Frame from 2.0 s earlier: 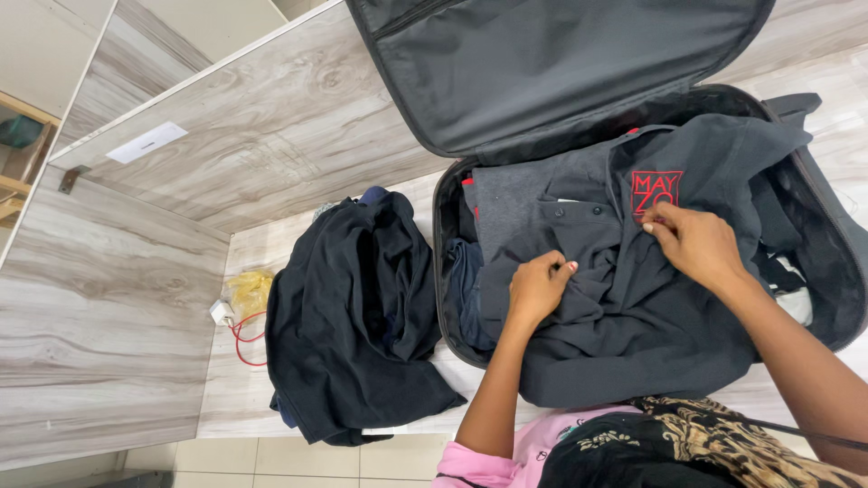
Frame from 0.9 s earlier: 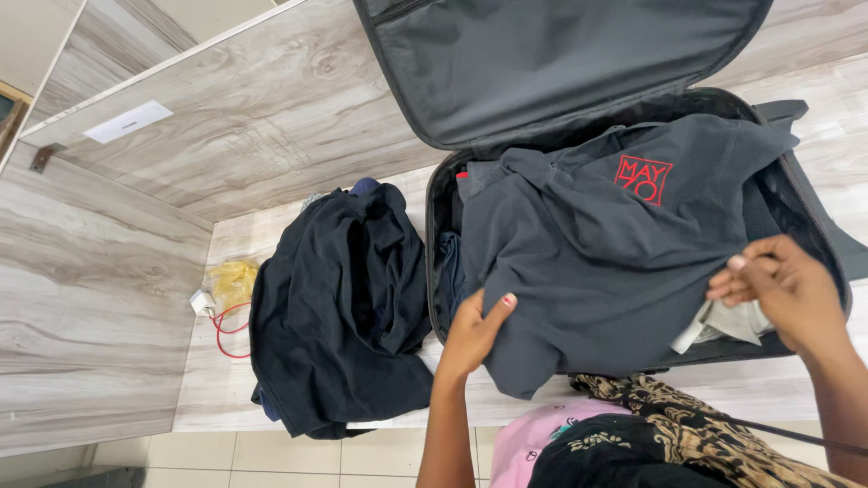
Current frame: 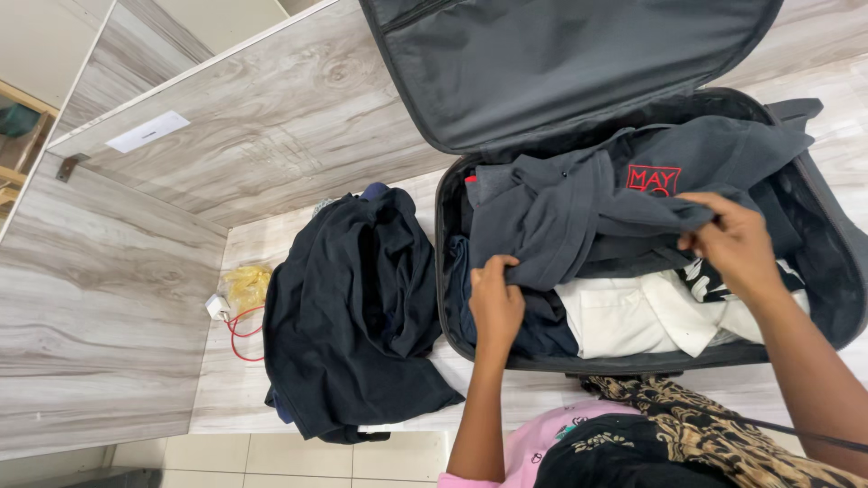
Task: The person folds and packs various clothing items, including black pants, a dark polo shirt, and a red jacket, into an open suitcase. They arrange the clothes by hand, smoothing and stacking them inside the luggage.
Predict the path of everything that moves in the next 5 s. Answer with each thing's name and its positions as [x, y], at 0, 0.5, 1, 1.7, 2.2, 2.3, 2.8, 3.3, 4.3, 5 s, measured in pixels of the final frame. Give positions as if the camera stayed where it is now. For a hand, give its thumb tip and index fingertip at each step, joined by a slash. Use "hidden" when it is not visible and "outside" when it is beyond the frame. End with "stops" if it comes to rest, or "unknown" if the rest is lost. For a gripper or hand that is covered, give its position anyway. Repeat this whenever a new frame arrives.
dark gray polo shirt with red logo: [617, 210] [634, 251] [638, 251] [651, 262] [644, 276] [645, 276] [633, 288] [642, 286] [632, 273] [604, 270]
left hand: [506, 289]/[511, 263] [557, 318]/[554, 297] [556, 306]/[557, 283] [616, 361]/[611, 352] [613, 309]/[613, 276] [617, 318]/[627, 291] [524, 270]/[497, 261] [619, 336]/[624, 273] [509, 266]/[503, 251] [586, 299]/[574, 263]
right hand: [697, 225]/[679, 205] [755, 258]/[795, 242] [666, 303]/[651, 279] [613, 287]/[617, 276] [625, 312]/[619, 298] [645, 263]/[655, 223] [717, 260]/[734, 252] [663, 281]/[670, 192] [642, 314]/[619, 268] [614, 303]/[608, 273]

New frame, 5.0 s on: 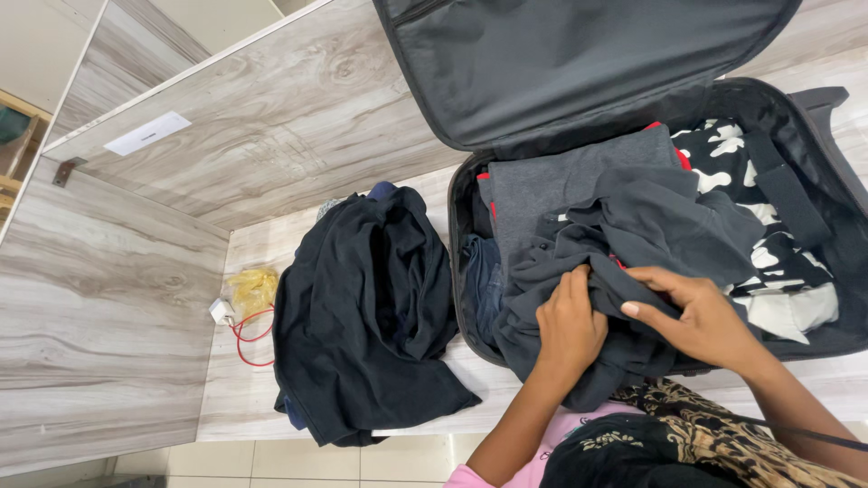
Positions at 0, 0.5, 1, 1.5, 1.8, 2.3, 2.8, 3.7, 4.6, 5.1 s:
dark gray polo shirt with red logo: [617, 271] [587, 271] [579, 259] [562, 245] [563, 234] [569, 223] [595, 228] stops
left hand: [599, 300]/[586, 264] [503, 270]/[503, 261] [582, 316]/[564, 265] [438, 255]/[412, 236] [564, 283]/[551, 252] [526, 283]/[525, 258] [576, 292]/[554, 259] [545, 287]/[532, 280] [574, 287]/[523, 248] [541, 295]/[537, 275]
right hand: [629, 304]/[622, 274] [642, 310]/[635, 250] [667, 250]/[659, 249] [752, 152]/[743, 122] [629, 244]/[625, 222] [649, 230]/[646, 221] [771, 181]/[776, 172] [636, 300]/[641, 267] [647, 283]/[615, 268] [649, 284]/[615, 272]

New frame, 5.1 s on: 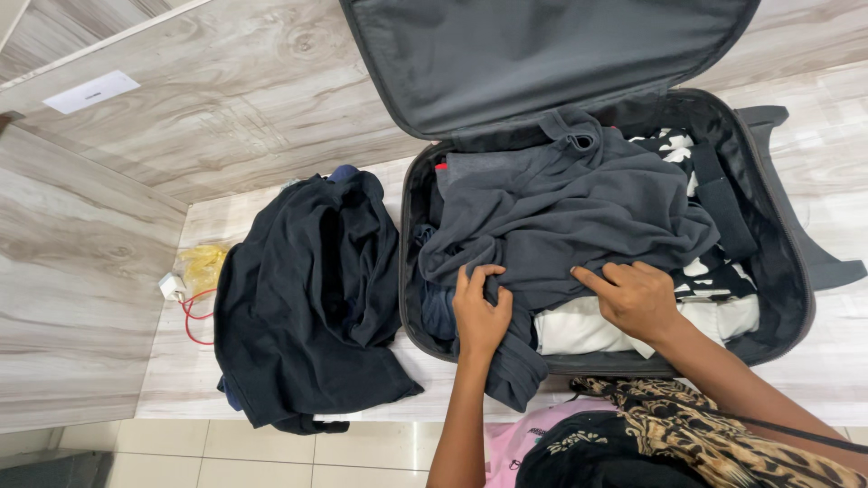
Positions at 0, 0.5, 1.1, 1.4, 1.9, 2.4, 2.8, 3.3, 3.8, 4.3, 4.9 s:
dark gray polo shirt with red logo: [563, 224] [565, 233] [563, 224] [565, 232] [582, 245] [586, 247] [509, 243] [312, 229] [348, 255] [311, 259] [311, 266]
left hand: [502, 289]/[499, 270] [475, 292]/[480, 289] [525, 286]/[496, 251] [522, 291]/[511, 274] [587, 323]/[540, 252] [529, 300]/[525, 271] [433, 311]/[415, 286] [270, 307]/[208, 285] [374, 328]/[326, 300] [332, 344]/[297, 311] [408, 253]/[388, 230]
right hand: [607, 284]/[575, 270] [657, 266]/[631, 237] [591, 288]/[561, 273] [614, 275]/[595, 271] [707, 286]/[680, 278] [643, 278]/[599, 217] [546, 226]/[533, 178] [346, 191]/[313, 162] [414, 267]/[362, 246] [375, 289]/[361, 271] [503, 242]/[495, 235]

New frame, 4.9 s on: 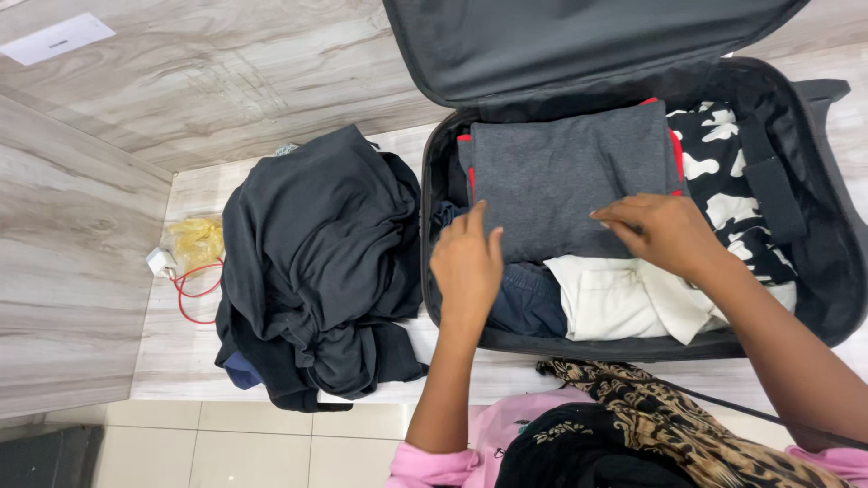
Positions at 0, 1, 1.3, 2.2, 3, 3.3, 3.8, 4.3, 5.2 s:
red and gray Benetton hoodie: [572, 183] [717, 190] [718, 187] [796, 265] [755, 257] [800, 254] [783, 253] [798, 254] [796, 257]
left hand: [497, 231]/[477, 203] [584, 215]/[547, 210] [584, 223]/[549, 199] [616, 228]/[609, 217] [586, 224]/[563, 228] [586, 206]/[571, 219] [659, 246]/[647, 242] [688, 258]/[648, 241] [628, 217]/[610, 189]
right hand: [607, 226]/[597, 217] [743, 217]/[791, 168] [749, 210]/[765, 182] [815, 250]/[781, 230] [769, 227]/[789, 217] [813, 190]/[837, 192] [734, 235]/[744, 185] [695, 215]/[705, 195] [683, 227]/[691, 213]

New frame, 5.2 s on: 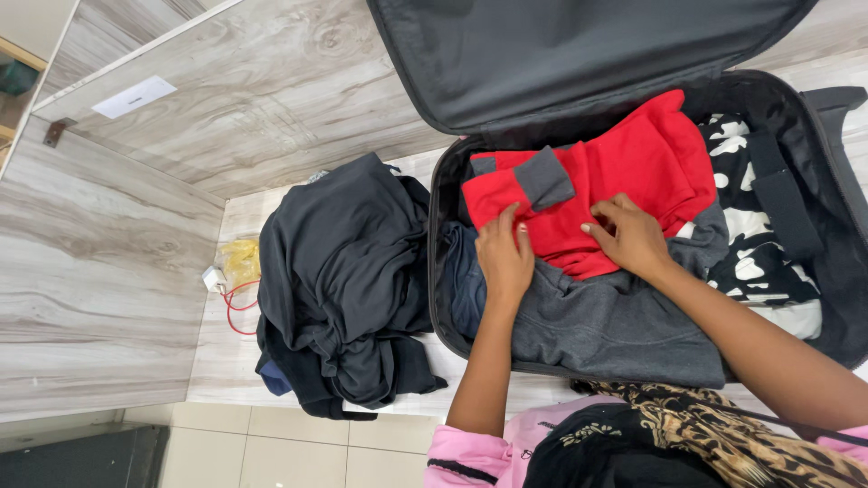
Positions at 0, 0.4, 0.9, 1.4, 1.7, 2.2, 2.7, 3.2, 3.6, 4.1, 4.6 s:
red and gray Benetton hoodie: [604, 247] [607, 248] [601, 250] [612, 248] [609, 251] [605, 245] [603, 236] [608, 237] [617, 270] [626, 258] [619, 253]
left hand: [526, 225]/[511, 203] [495, 223]/[473, 216] [518, 228]/[495, 209] [513, 242]/[500, 250] [524, 250]/[519, 225] [524, 228]/[515, 231] [553, 259]/[535, 239] [573, 291]/[536, 289] [555, 319]/[526, 332] [549, 234]/[521, 201] [508, 195]/[494, 186]
right hand: [585, 230]/[593, 217] [575, 257]/[567, 233] [634, 201]/[647, 180] unknown

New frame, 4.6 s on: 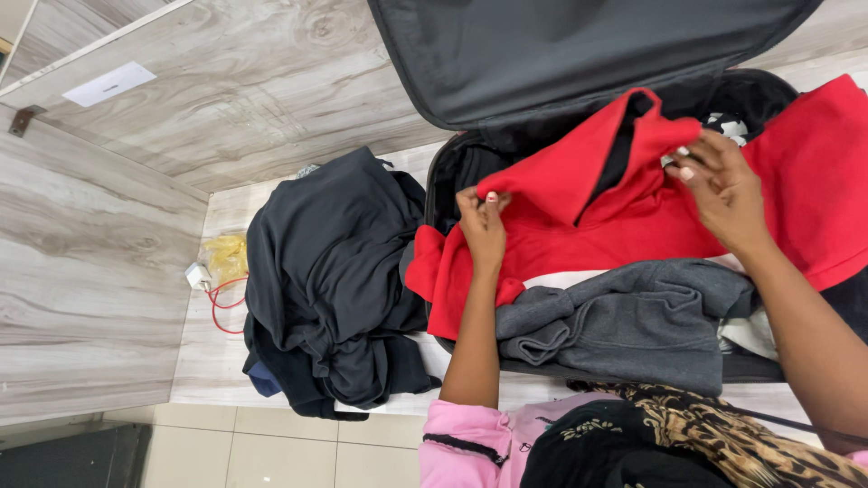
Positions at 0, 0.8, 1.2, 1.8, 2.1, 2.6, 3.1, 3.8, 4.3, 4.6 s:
red and gray Benetton hoodie: [617, 251] [619, 250] [617, 248] [603, 221] [622, 225] [616, 234] [610, 235] [622, 250] stops
left hand: [506, 192]/[492, 183] [541, 263]/[532, 252] [524, 278]/[511, 256] [599, 284]/[564, 238] [589, 277]/[551, 249] [537, 275]/[520, 266] [467, 264]/[488, 246] [460, 303]/[456, 275] [504, 305]/[482, 310] [548, 272]/[518, 246]
right hand: [681, 173]/[690, 143] [685, 237]/[679, 213] [683, 250]/[682, 231] [630, 251]/[616, 198] [662, 288]/[643, 254] [661, 330]/[673, 328] [595, 331]/[587, 271] [677, 359]/[654, 312] [615, 263]/[633, 224] [629, 310]/[631, 298]

